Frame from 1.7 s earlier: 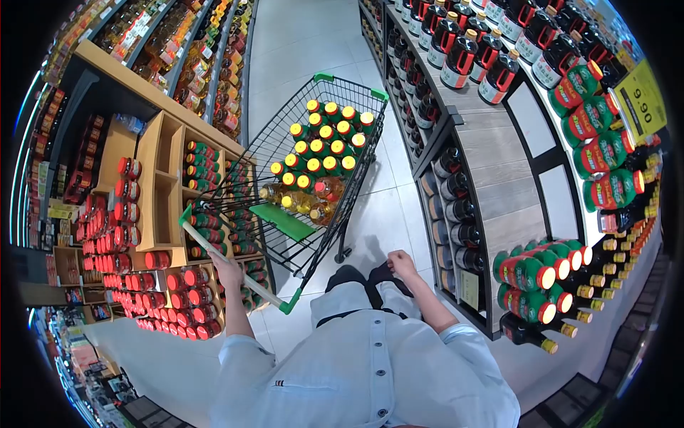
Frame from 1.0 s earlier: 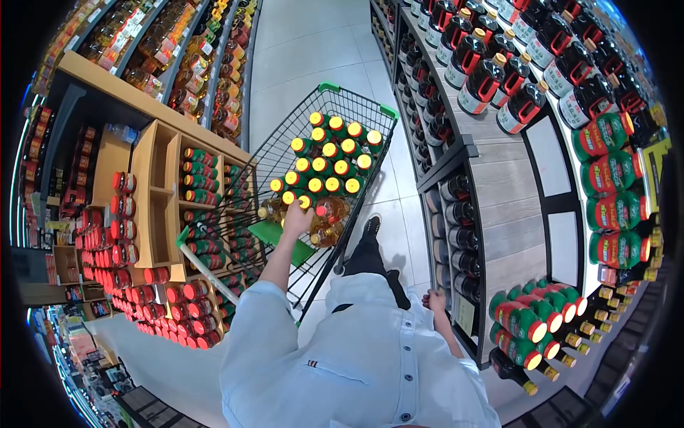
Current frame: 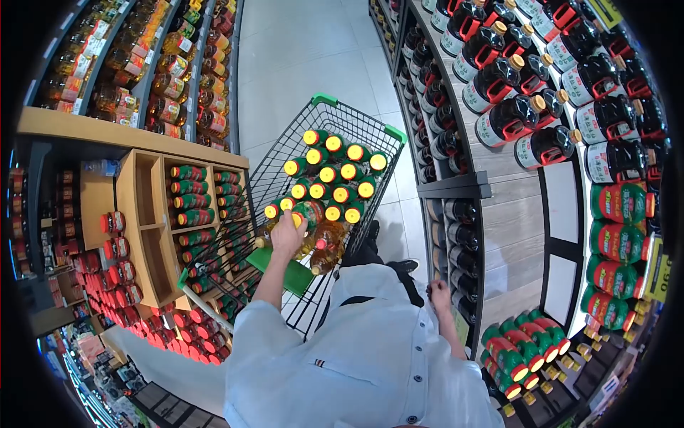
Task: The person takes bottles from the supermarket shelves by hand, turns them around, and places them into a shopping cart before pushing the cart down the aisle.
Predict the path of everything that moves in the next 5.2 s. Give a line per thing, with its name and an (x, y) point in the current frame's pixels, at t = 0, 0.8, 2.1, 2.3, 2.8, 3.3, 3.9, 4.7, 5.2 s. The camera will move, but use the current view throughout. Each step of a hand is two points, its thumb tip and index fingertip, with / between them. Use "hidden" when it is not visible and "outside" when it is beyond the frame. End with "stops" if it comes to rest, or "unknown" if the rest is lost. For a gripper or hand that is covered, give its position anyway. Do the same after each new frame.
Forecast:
green oyster sauce bottle with yellow cap: (306, 216) (460, 268) (553, 313) (553, 314) (547, 301) (552, 305) stops
left hand: (305, 222)/(290, 216) (463, 201)/(464, 190) (541, 316)/(558, 300) (542, 316)/(556, 303) (531, 299)/(543, 290) (537, 302)/(546, 295) (536, 302)/(546, 295) (536, 302)/(546, 294) (482, 286)/(479, 282)
right hand: (432, 282)/(429, 283) (468, 304)/(453, 269) (465, 339)/(469, 328) (469, 337)/(472, 328) (473, 320)/(474, 317) (466, 316)/(465, 316) (462, 316)/(462, 317) (456, 317)/(456, 317) (468, 311)/(468, 306)

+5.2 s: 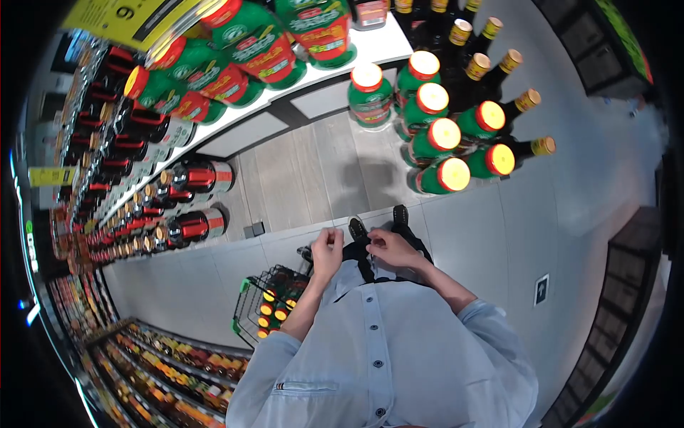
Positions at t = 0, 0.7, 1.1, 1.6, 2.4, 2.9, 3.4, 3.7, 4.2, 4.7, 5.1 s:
green oyster sauce bottle with yellow cap: hidden (305, 333) (312, 322) (302, 338) (231, 350) (225, 324) (234, 291) (284, 244) (358, 152) (369, 135) (374, 123)
left hand: (340, 232)/(337, 233) (314, 323)/(317, 323) (318, 318)/(310, 326) (308, 339)/(303, 345) (205, 357)/(201, 345) (183, 298)/(192, 310) (209, 286)/(199, 268) (303, 251)/(285, 234) (367, 168)/(353, 136) (379, 156)/(362, 131) (382, 147)/(369, 127)
right hand: (369, 247)/(371, 236) (348, 263)/(343, 255) (345, 273)/(343, 263) (330, 273)/(328, 263) (258, 335)/(255, 326) (270, 336)/(256, 309) (279, 304)/(259, 299) (309, 276)/(315, 243) (375, 243)/(388, 211) (378, 240)/(385, 213) (382, 239)/(389, 214)

